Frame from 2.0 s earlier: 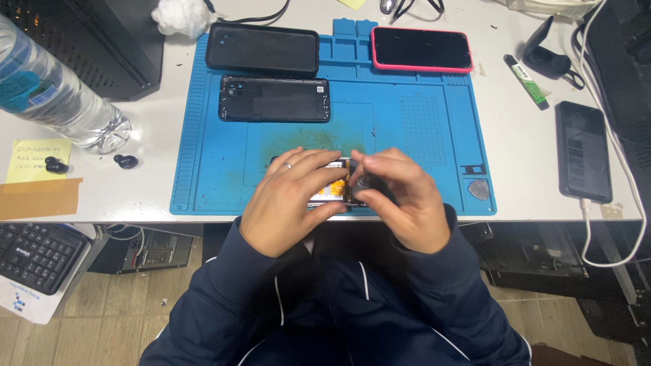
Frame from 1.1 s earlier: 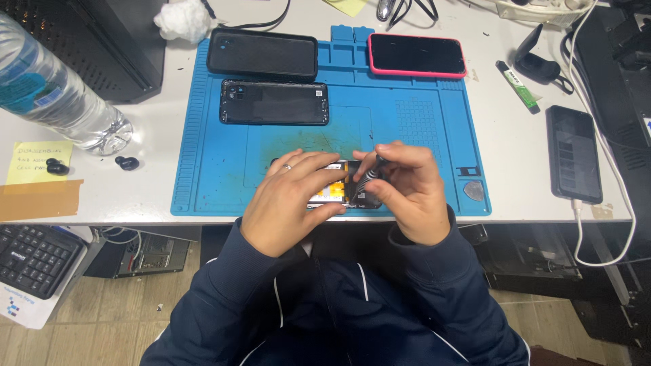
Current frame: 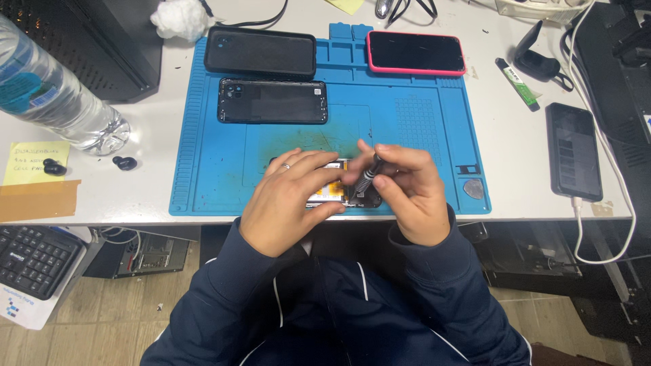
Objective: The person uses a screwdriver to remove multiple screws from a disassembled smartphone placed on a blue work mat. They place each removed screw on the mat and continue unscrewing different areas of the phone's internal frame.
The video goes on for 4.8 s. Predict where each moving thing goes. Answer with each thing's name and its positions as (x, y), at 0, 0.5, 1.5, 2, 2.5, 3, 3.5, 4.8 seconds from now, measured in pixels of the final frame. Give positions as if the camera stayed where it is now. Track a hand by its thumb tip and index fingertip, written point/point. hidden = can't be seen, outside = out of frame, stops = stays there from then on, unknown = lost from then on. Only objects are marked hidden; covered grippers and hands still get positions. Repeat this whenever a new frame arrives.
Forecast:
gray precision screwdriver: (367, 177) (366, 178) (367, 180) (372, 183) (370, 182) (372, 197) (479, 134) (473, 138)
left hand: (341, 210)/(344, 173) (341, 210)/(345, 174) (343, 212)/(345, 176) (342, 211)/(346, 175) (341, 211)/(346, 175) (339, 211)/(347, 176) (344, 211)/(349, 172) (354, 135)/(361, 129)
right hand: (374, 180)/(376, 151) (371, 183)/(374, 152) (368, 188)/(373, 156) (367, 193)/(377, 166) (361, 193)/(375, 161) (342, 203)/(364, 178) (455, 137)/(523, 97) (457, 142)/(507, 100)

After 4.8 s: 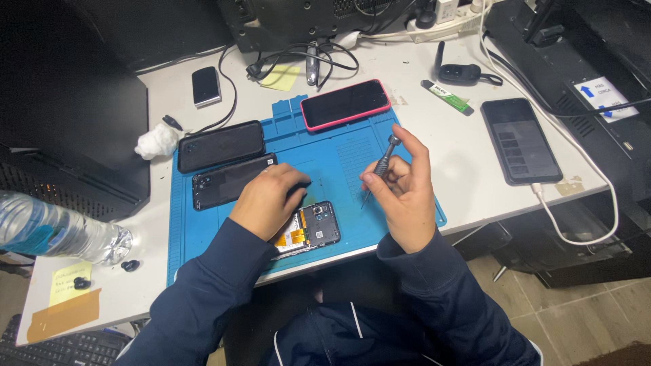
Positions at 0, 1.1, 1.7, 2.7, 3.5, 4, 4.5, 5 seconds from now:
left hand: (300, 190)/(307, 182) (308, 235)/(308, 229) (317, 244)/(315, 243) (318, 244)/(317, 242) (317, 244)/(317, 237) stops

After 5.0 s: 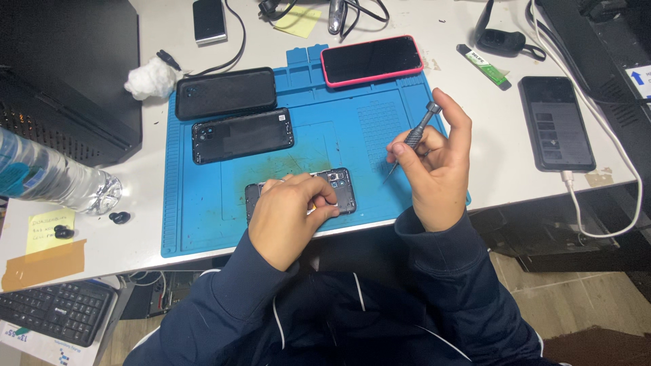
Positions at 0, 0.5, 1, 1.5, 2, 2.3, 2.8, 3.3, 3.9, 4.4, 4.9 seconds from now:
gray precision screwdriver: (414, 137) (413, 137) (412, 137) (375, 156) (346, 172) (344, 174) (342, 175) (342, 177) (337, 184) (342, 184) (344, 183)
left hand: (333, 212)/(333, 204) (332, 212)/(332, 204) (330, 214)/(332, 204) (322, 223)/(320, 183) stops
right hand: (397, 143)/(439, 94) (395, 144)/(437, 94) (394, 144)/(436, 94) (369, 163)/(396, 109) (340, 185)/(354, 133) (338, 187)/(350, 137) (336, 189)/(349, 139) (338, 190)/(347, 143) (343, 191)/(337, 156) (348, 188)/(346, 157) (351, 183)/(354, 150)

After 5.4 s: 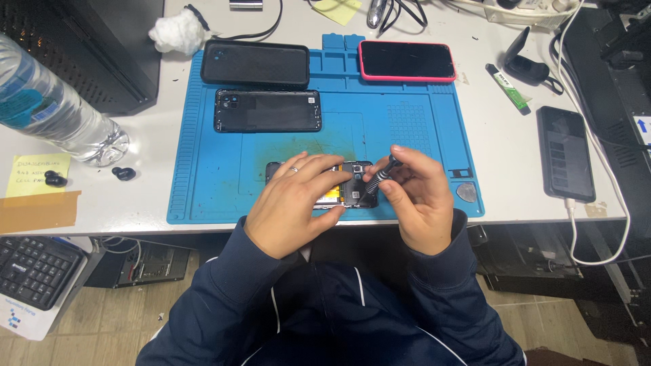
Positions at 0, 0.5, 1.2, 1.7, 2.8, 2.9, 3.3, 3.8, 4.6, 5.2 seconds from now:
right hand: (384, 181)/(394, 148) (382, 187)/(386, 157) (380, 191)/(392, 164) (385, 188)/(393, 160) (380, 189)/(392, 158) (375, 190)/(393, 159) (380, 189)/(392, 162) (376, 193)/(396, 165) (378, 195)/(390, 169) (370, 197)/(392, 172)

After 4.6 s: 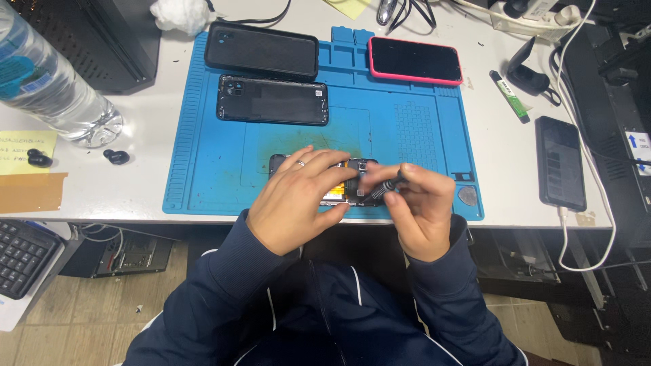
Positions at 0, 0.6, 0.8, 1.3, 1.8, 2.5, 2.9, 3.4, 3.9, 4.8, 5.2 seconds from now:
gray precision screwdriver: (388, 186) (388, 187) (386, 186) (388, 189) (406, 173) (462, 159) (461, 160) (461, 161) stops
left hand: (344, 208)/(354, 175) (344, 207)/(354, 174) (344, 207)/(354, 174) (345, 208)/(355, 175) (344, 210)/(355, 175) (345, 210)/(358, 172) (353, 214)/(364, 196) (350, 131)/(356, 127) (360, 136)/(361, 133) (362, 135)/(354, 133) (369, 128)/(364, 129)
right hand: (388, 192)/(403, 167) (378, 194)/(404, 169) (385, 192)/(404, 163) (384, 193)/(405, 170) (390, 176)/(435, 146) (453, 156)/(504, 130) (450, 158)/(498, 131) (451, 159)/(497, 132) stops

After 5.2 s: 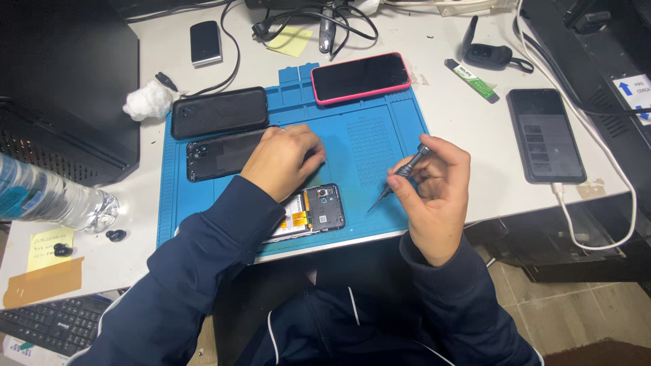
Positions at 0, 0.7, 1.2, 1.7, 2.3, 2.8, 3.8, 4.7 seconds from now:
left hand: (320, 156)/(317, 157) (317, 202)/(312, 201) (311, 226)/(312, 227) (329, 215)/(333, 213) (336, 215)/(337, 213) (335, 214)/(338, 214) (331, 221)/(339, 220) (314, 164)/(314, 160)

